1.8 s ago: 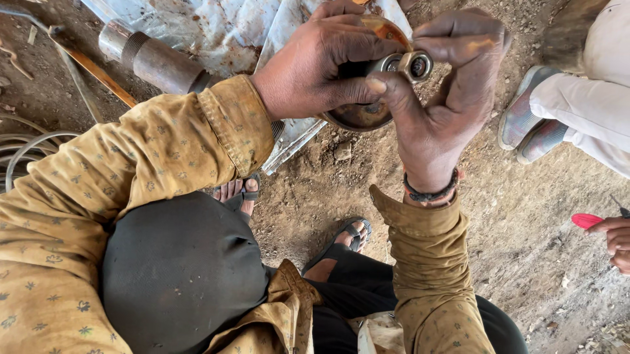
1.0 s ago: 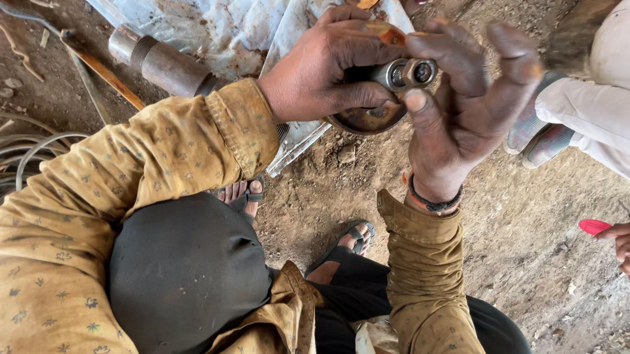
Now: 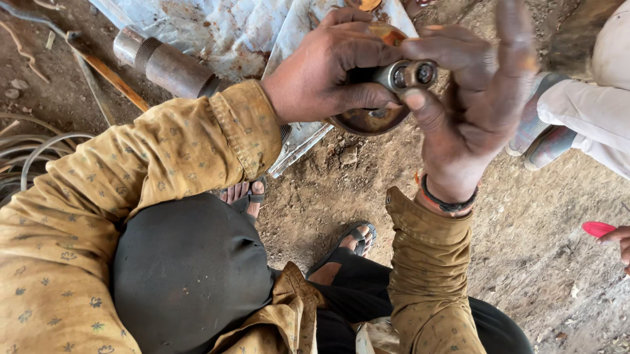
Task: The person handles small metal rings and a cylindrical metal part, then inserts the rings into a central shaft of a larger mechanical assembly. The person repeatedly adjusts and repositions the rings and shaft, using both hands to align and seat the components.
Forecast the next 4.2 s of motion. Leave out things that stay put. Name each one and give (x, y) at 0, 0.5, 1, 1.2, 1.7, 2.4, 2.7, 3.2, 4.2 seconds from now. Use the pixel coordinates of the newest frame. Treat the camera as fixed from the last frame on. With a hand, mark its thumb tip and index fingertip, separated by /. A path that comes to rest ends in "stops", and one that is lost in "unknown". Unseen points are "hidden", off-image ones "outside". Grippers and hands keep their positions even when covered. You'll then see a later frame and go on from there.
small metal hex nut: (419, 75) (421, 72) (420, 73) (423, 69) (421, 69) (424, 64) (427, 62) (421, 61) (423, 54)
left hand: (387, 106)/(407, 55) (388, 110)/(405, 57) (391, 105)/(409, 56) (388, 105)/(406, 57) (387, 102)/(405, 53) (390, 102)/(408, 57) (395, 99)/(415, 50) (401, 93)/(415, 47) (404, 91)/(417, 38)
right hand: (393, 90)/(524, 9) (393, 97)/(501, 14) (404, 86)/(526, 3) (406, 84)/(531, 3) (400, 87)/outside (402, 86)/outside (406, 83)/outside (389, 105)/outside (388, 79)/outside

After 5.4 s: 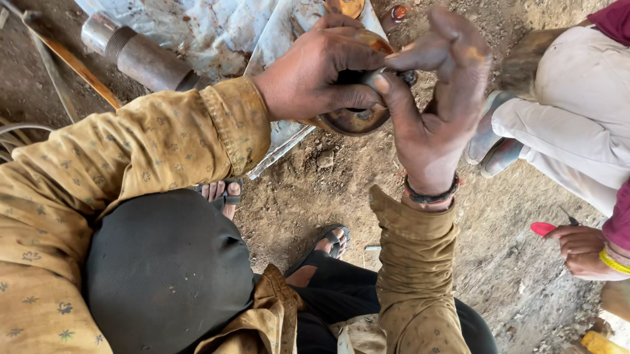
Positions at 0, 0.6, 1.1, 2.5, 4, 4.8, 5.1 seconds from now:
small metal hex nut: (402, 76) (381, 77) (384, 71) (386, 70) (367, 72) (373, 72) (374, 72)
left hand: (374, 109)/(389, 69) (365, 107)/(379, 64) (359, 99)/(381, 56) (359, 100)/(379, 58) (352, 101)/(368, 68) (350, 103)/(371, 57) (351, 104)/(370, 62)
right hand: (377, 88)/(455, 21) (365, 88)/(385, 60) (349, 72)/(394, 42) (361, 71)/(398, 32) (374, 101)/(367, 69) (340, 79)/(374, 47) (367, 101)/(381, 68)

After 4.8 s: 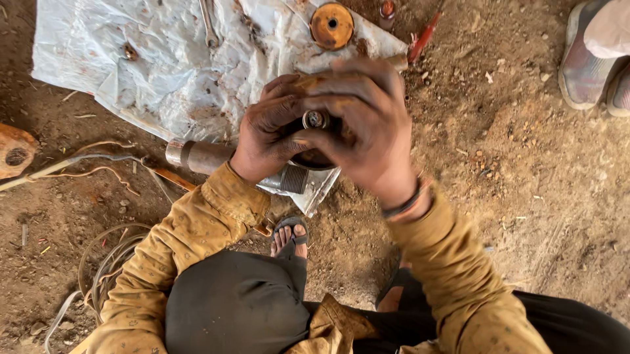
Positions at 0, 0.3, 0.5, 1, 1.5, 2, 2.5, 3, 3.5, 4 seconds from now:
small metal hex nut: (314, 120) (313, 121) (313, 119) (306, 125) (298, 123) (299, 127) (309, 120) (291, 124) (312, 113) (304, 112)
left hand: (322, 144)/(325, 97) (324, 144)/(328, 102) (323, 140)/(326, 102) (326, 142)/(326, 100) (334, 137)/(333, 93) (337, 142)/(337, 99) (338, 142)/(336, 101) (342, 134)/(338, 89) (343, 134)/(336, 99) (334, 132)/(330, 88)
right hand: (290, 138)/(302, 103) (319, 145)/(320, 113) (314, 130)/(324, 101) (289, 132)/(306, 98) (303, 129)/(310, 99) (316, 136)/(310, 105) (325, 133)/(325, 96) (305, 133)/(312, 97) (324, 125)/(325, 97) (322, 122)/(320, 92)

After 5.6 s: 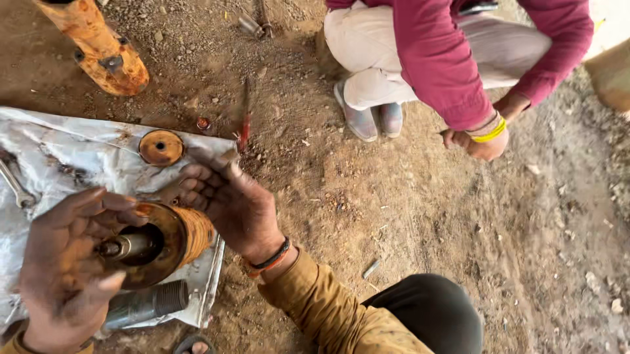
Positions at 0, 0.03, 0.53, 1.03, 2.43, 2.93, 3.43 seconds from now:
left hand: (123, 260)/(96, 192) (120, 255)/(97, 193) (115, 210)/(119, 196) unknown
right hand: (241, 165)/(203, 159) (245, 163)/(209, 157) (169, 254)/(164, 198) (124, 242)/(124, 211) (107, 213)/(115, 184) (104, 217)/(119, 206) (120, 239)/(118, 214)

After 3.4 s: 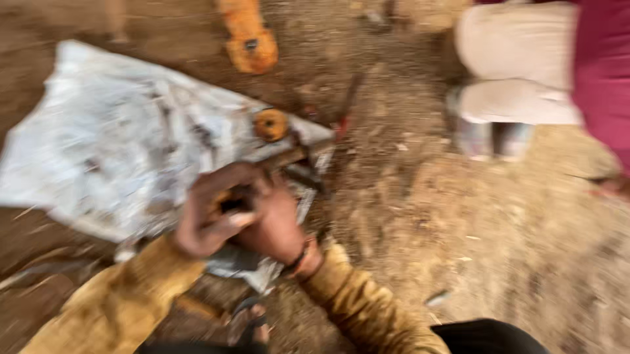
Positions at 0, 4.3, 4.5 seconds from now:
hollow steel cylinder sleeve: (375, 17) hidden (314, 163)
left hand: (238, 214)/(254, 182) (269, 214)/(258, 179) (265, 216)/(257, 184)

